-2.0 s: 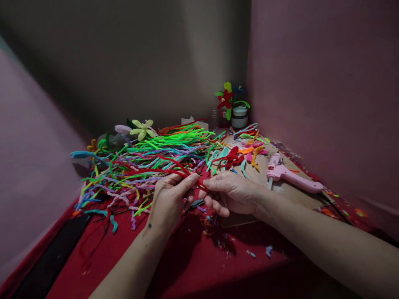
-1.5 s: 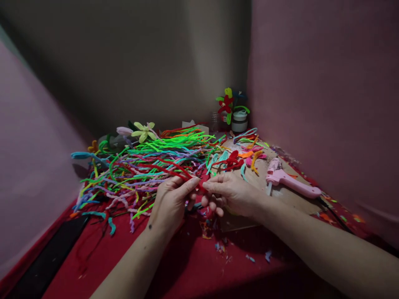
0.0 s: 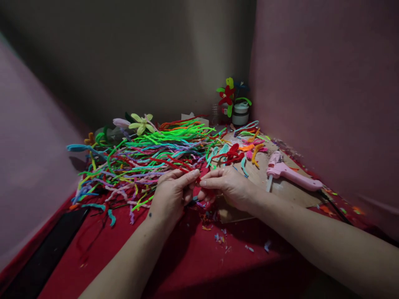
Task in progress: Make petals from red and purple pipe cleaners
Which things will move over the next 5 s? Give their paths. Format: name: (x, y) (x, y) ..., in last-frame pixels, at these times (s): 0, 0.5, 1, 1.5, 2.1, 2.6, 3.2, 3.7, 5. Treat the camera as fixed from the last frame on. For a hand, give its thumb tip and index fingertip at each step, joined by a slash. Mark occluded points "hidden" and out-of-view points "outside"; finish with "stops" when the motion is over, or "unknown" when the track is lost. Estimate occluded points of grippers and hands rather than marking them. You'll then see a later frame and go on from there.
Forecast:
red pipe cleaner: (192, 171) (193, 171) (192, 166) (201, 179) (196, 184) (196, 175) (188, 171) (197, 185) (199, 182)
left hand: (200, 171)/(192, 185) (201, 172)/(195, 187) (194, 174)/(196, 174) (196, 191)/(195, 199) (194, 184)/(199, 178) (198, 183)/(191, 194) (190, 181)/(184, 193) (193, 184)/(190, 194) (198, 178)/(197, 180)
right hand: (200, 185)/(200, 192) (202, 185)/(201, 192) (199, 177)/(200, 181) (199, 193)/(206, 201) (201, 182)/(203, 189) (201, 189)/(200, 195) (198, 187)/(196, 190) (199, 187)/(197, 193) (197, 191)/(199, 194)

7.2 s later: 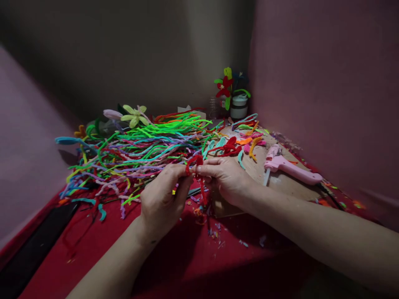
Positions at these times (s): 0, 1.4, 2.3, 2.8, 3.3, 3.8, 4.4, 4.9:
left hand: (189, 180)/(193, 176) (200, 179)/(191, 170) (199, 179)/(199, 178) (196, 172)/(196, 180) (194, 170)/(193, 177) (191, 170)/(189, 175) (193, 171)/(194, 166) (194, 173)/(194, 171)
right hand: (195, 171)/(200, 175) (194, 171)/(197, 172) (197, 165)/(203, 167) (196, 171)/(196, 169) (195, 174)/(195, 172) (195, 164)/(198, 162) (194, 170)/(193, 174) (192, 171)/(195, 180)

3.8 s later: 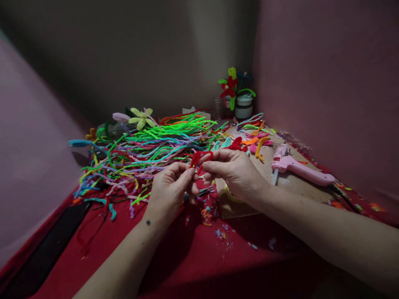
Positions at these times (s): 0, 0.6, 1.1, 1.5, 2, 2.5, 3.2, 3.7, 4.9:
red pipe cleaner: (199, 159) (201, 160) (198, 161) (204, 170) (205, 172) (204, 169) (198, 176) (196, 179) (199, 166)
left hand: (198, 171)/(196, 176) (200, 171)/(201, 166) (201, 173)/(201, 171) (203, 176)/(199, 179) (200, 180)/(193, 182) (202, 179)/(202, 181) (198, 175)/(196, 177) (192, 173)/(193, 177) (205, 182)/(201, 189)
right hand: (203, 164)/(205, 163) (201, 171)/(201, 174) (199, 171)/(203, 181) (204, 159)/(207, 171) (203, 162)/(206, 173) (200, 164)/(205, 174) (193, 185)/(200, 192) (196, 187)/(202, 194) (201, 173)/(207, 179)

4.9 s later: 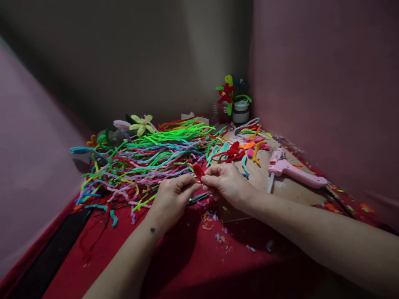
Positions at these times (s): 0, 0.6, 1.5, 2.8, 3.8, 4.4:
red pipe cleaner: (198, 172) (196, 171) (194, 172) (195, 175) (199, 178) (198, 183)
left hand: (204, 187)/(200, 194) (197, 174)/(196, 171) (200, 179)/(199, 177) (202, 180)/(200, 179) (200, 177)/(197, 179) (198, 175)/(198, 185)
right hand: (200, 178)/(206, 184) (198, 179)/(204, 183) (200, 181)/(202, 187) (205, 181)/(201, 187) (201, 189)/(201, 195) (198, 196)/(204, 200)

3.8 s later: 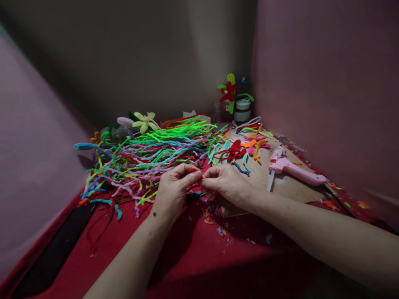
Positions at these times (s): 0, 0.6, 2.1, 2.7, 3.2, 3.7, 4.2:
red pipe cleaner: (201, 174) (201, 179) (209, 163) (208, 166) (211, 162) (210, 166) (208, 166)
left hand: (203, 173)/(199, 175) (201, 172)/(200, 181) (212, 180)/(211, 175) (207, 176)/(206, 172) (201, 174)/(204, 174) (205, 180)/(205, 180) (204, 176)/(209, 185)
right hand: (204, 185)/(204, 190) (200, 191)/(207, 195) (205, 168)/(206, 168) (205, 169)/(212, 175) (206, 169)/(211, 173) (207, 173)/(215, 176) (205, 171)/(205, 176)

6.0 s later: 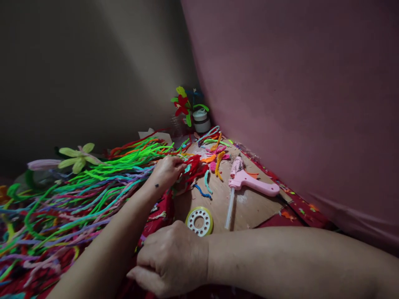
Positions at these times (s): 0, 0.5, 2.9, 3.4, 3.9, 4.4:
bunch of red pipe cleaner petals: (195, 170) (195, 170) hidden (194, 171) (188, 178) (181, 182)
left hand: (186, 165)/(185, 171) (186, 170)/(188, 171) (154, 214)/(161, 215) (154, 215)/(161, 215) (156, 216)/(162, 215) (156, 221)/(162, 222)
right hand: (122, 286)/(147, 271) (127, 280)/(147, 268) unknown

